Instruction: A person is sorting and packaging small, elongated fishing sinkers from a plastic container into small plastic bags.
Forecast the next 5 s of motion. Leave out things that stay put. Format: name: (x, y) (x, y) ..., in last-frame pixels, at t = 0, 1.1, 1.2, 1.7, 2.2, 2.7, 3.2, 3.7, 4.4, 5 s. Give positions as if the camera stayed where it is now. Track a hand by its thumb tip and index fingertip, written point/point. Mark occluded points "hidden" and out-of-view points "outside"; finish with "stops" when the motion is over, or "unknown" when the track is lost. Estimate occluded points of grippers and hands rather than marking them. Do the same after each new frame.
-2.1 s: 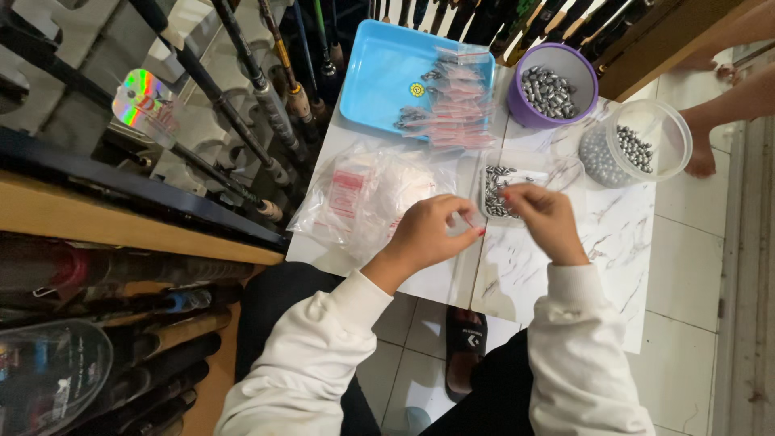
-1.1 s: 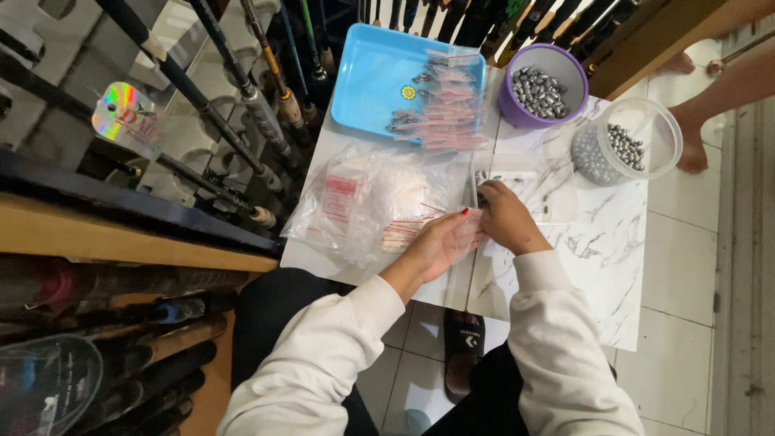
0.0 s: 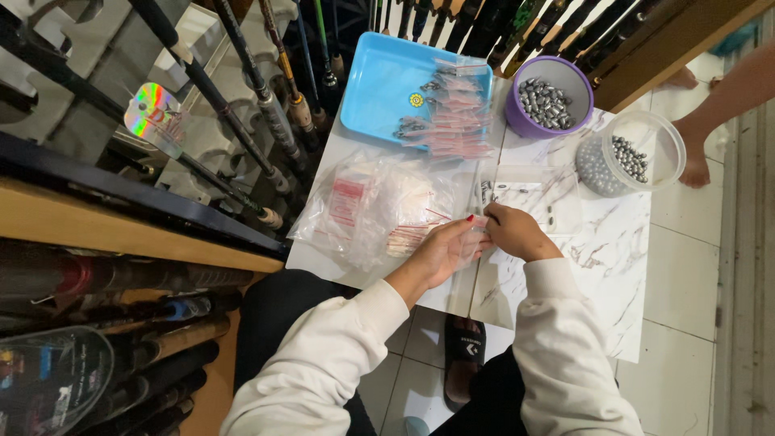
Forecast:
small clear zip bag: (470, 240) (463, 217) (461, 216) (456, 221) (466, 230) stops
handful of elongated metal sinkers: hidden (522, 202) (522, 200) (524, 191) (498, 208) hidden hidden hidden hidden hidden
left hand: (477, 215)/(483, 221) (462, 199)/(469, 202) (455, 193)/(469, 200) (448, 193)/(475, 195) (468, 210)/(488, 209) (467, 207)/(485, 206) (467, 207)/(485, 206) (469, 208)/(484, 206) (466, 206)/(486, 205) (458, 211)/(485, 207)
right hand: (489, 221)/(483, 218) (525, 186)/(520, 182) (529, 187)/(522, 180) (529, 176)/(518, 179) (497, 197)/(499, 205) (511, 205)/(495, 197) (507, 203)/(489, 195) (495, 206)/(482, 200) (510, 196)/(493, 190) (494, 197)/(491, 201)

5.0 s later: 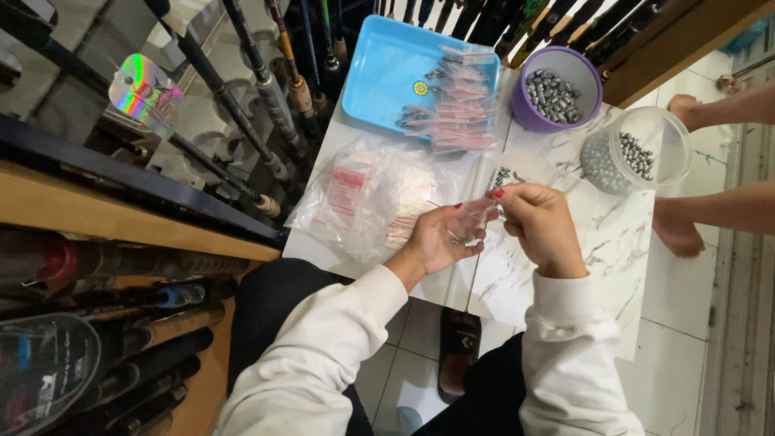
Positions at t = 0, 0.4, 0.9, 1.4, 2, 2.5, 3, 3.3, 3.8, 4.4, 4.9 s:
handful of elongated metal sinkers: hidden hidden hidden hidden hidden hidden hidden (547, 196) (542, 191) (535, 187) (530, 183)
left hand: (459, 204)/(487, 201) (467, 206)/(489, 201) (468, 210)/(485, 204) (467, 207)/(489, 201) (470, 209)/(485, 204) (472, 209)/(487, 202) (471, 209)/(488, 201) (464, 205)/(488, 198) (444, 199)/(482, 190) (459, 197)/(478, 187) (459, 198)/(480, 187)
right hand: (497, 191)/(494, 194) (515, 200)/(494, 195) (491, 203)/(490, 198) (528, 197)/(514, 180) (495, 211)/(486, 199) (497, 196)/(495, 195) (530, 178)/(515, 179) (550, 190)/(544, 173) (545, 172)/(536, 171) (494, 191)/(487, 187) (536, 186)/(533, 170)

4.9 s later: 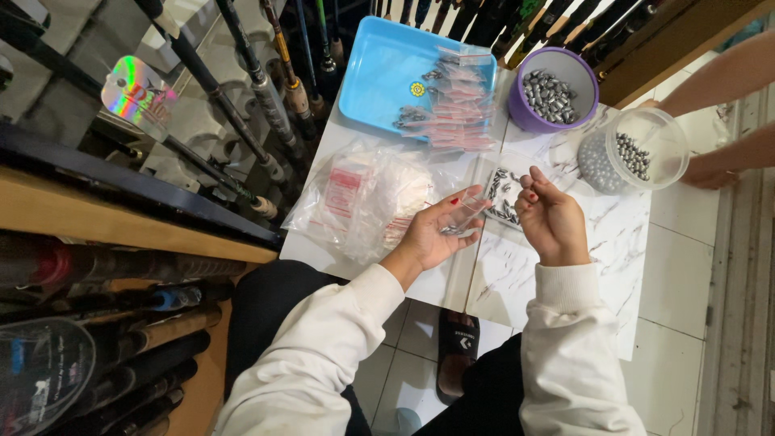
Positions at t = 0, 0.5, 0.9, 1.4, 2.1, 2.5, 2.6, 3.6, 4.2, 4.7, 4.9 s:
handful of elongated metal sinkers: (527, 183) hidden hidden hidden (527, 183) (491, 192) (489, 195) (454, 226) (453, 226) hidden hidden
left hand: (457, 198)/(477, 187) (462, 199)/(477, 188) (467, 199)/(479, 189) (466, 196)/(479, 189) (463, 194)/(477, 186) (466, 196)/(477, 188) (466, 197)/(477, 189) (460, 191)/(477, 188) (456, 189)/(477, 193) (472, 198)/(469, 197) (470, 197)/(465, 197)
right hand: (533, 185)/(530, 170) (521, 175)/(513, 171) (490, 195)/(495, 196) (526, 192)/(528, 170) (533, 185)/(527, 168) (498, 193)/(489, 184) (487, 197)/(481, 187) (503, 190)/(501, 179) (474, 208)/(478, 199) (475, 209)/(479, 202) (481, 203)/(483, 200)

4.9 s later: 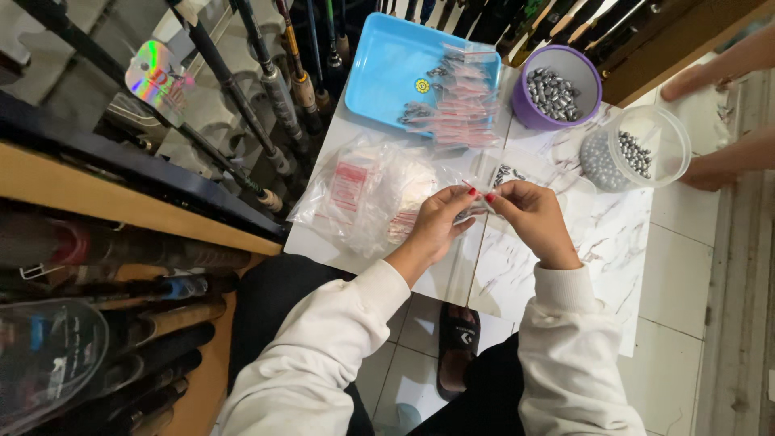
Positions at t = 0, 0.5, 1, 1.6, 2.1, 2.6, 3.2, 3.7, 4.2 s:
small clear zip bag: (475, 206) (475, 229) (474, 244) (475, 246) (474, 250) (473, 248) (475, 156) (430, 120) (450, 132)
handful of elongated metal sinkers: hidden hidden (471, 256) (473, 261) (472, 264) (471, 264) (472, 168) (411, 119) hidden
left hand: (475, 192)/(470, 192) (487, 217)/(480, 220) (487, 236)/(484, 235) (484, 239)/(486, 242) (481, 242)/(480, 244) (481, 245)/(481, 246) (390, 176)/(395, 168) (360, 171)/(364, 164) (367, 173)/(371, 164)
right hand: (487, 199)/(488, 195) (496, 226)/(496, 222) (498, 245)/(499, 241) (491, 247)/(490, 246) (485, 251)/(484, 245) (484, 256)/(485, 250) (486, 144)/(484, 141) (434, 114)/(430, 111) (444, 200)/(452, 186)

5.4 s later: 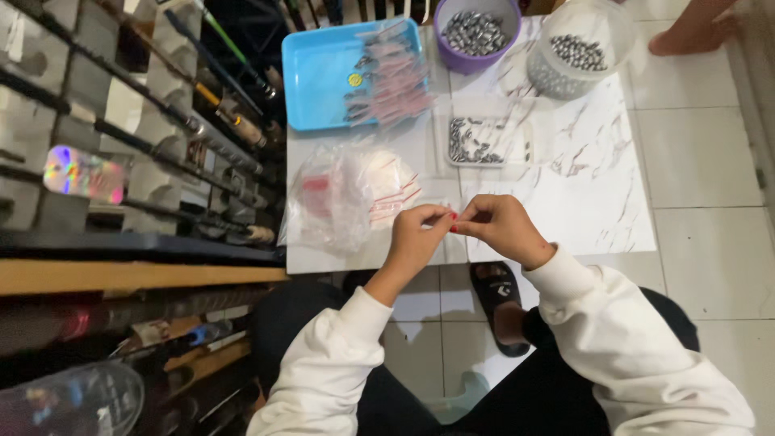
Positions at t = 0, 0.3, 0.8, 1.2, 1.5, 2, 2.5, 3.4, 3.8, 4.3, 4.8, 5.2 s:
small clear zip bag: (446, 218) (452, 209) (428, 193) (422, 183) (423, 188) (420, 188) (422, 180) (427, 184) (426, 183) (422, 187) (414, 193) (409, 193)
left hand: (452, 216)/(451, 211) (454, 206)/(453, 201) (428, 188)/(429, 186) (422, 188)/(421, 183) (420, 189)/(421, 191) (417, 191)/(412, 198) (412, 186)/(408, 190) (442, 199)/(427, 159) (443, 203)/(433, 166) (425, 181)/(426, 161) (392, 170)/(432, 166) (386, 170)/(424, 165)
right hand: (454, 229)/(457, 223) (452, 219)/(455, 215) (426, 197)/(432, 192) (429, 188)/(432, 187) (429, 191)/(434, 192) (425, 190)/(435, 199) (432, 180)/(441, 188) (436, 179)/(440, 187) (436, 188)/(429, 176) (468, 132)/(461, 125) (444, 145)/(454, 151) (442, 138)/(457, 167)

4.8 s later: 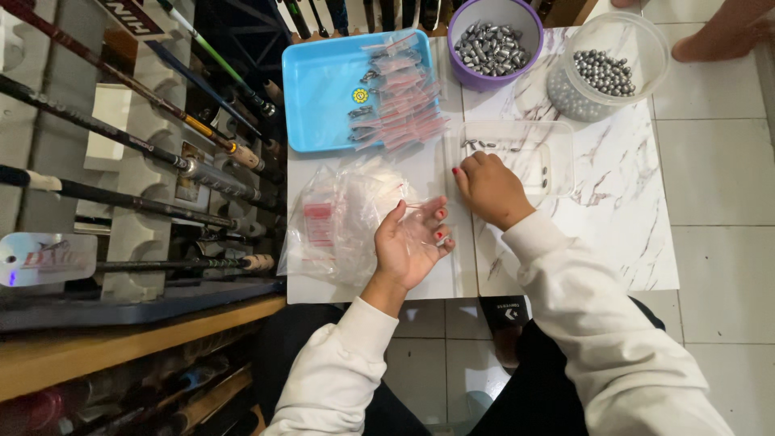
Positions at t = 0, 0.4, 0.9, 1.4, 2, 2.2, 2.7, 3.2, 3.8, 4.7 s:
small clear zip bag: (423, 226) (417, 224) (424, 219) (431, 223) (435, 227) (439, 229) (442, 230) stops
handful of elongated metal sinkers: hidden hidden (523, 161) (511, 167) (512, 170) (516, 172) (522, 156) (496, 161) (482, 173) (459, 193)
left hand: (399, 202)/(442, 197) (392, 200)/(434, 194) (404, 200)/(441, 194) (413, 202)/(449, 198) (420, 207)/(454, 204) (429, 210)/(457, 206) (431, 211)/(459, 207) (428, 209)/(456, 205) (438, 217)/(462, 210) (434, 211)/(464, 207)
right hand: (455, 170)/(465, 174) (453, 164)/(468, 192) (523, 120)/(525, 148) (511, 146)/(505, 145) (519, 157)/(506, 155) (524, 160)/(513, 159) (524, 148)/(515, 136) (495, 148)/(477, 146) (455, 204)/(446, 208) (469, 190)/(452, 188)

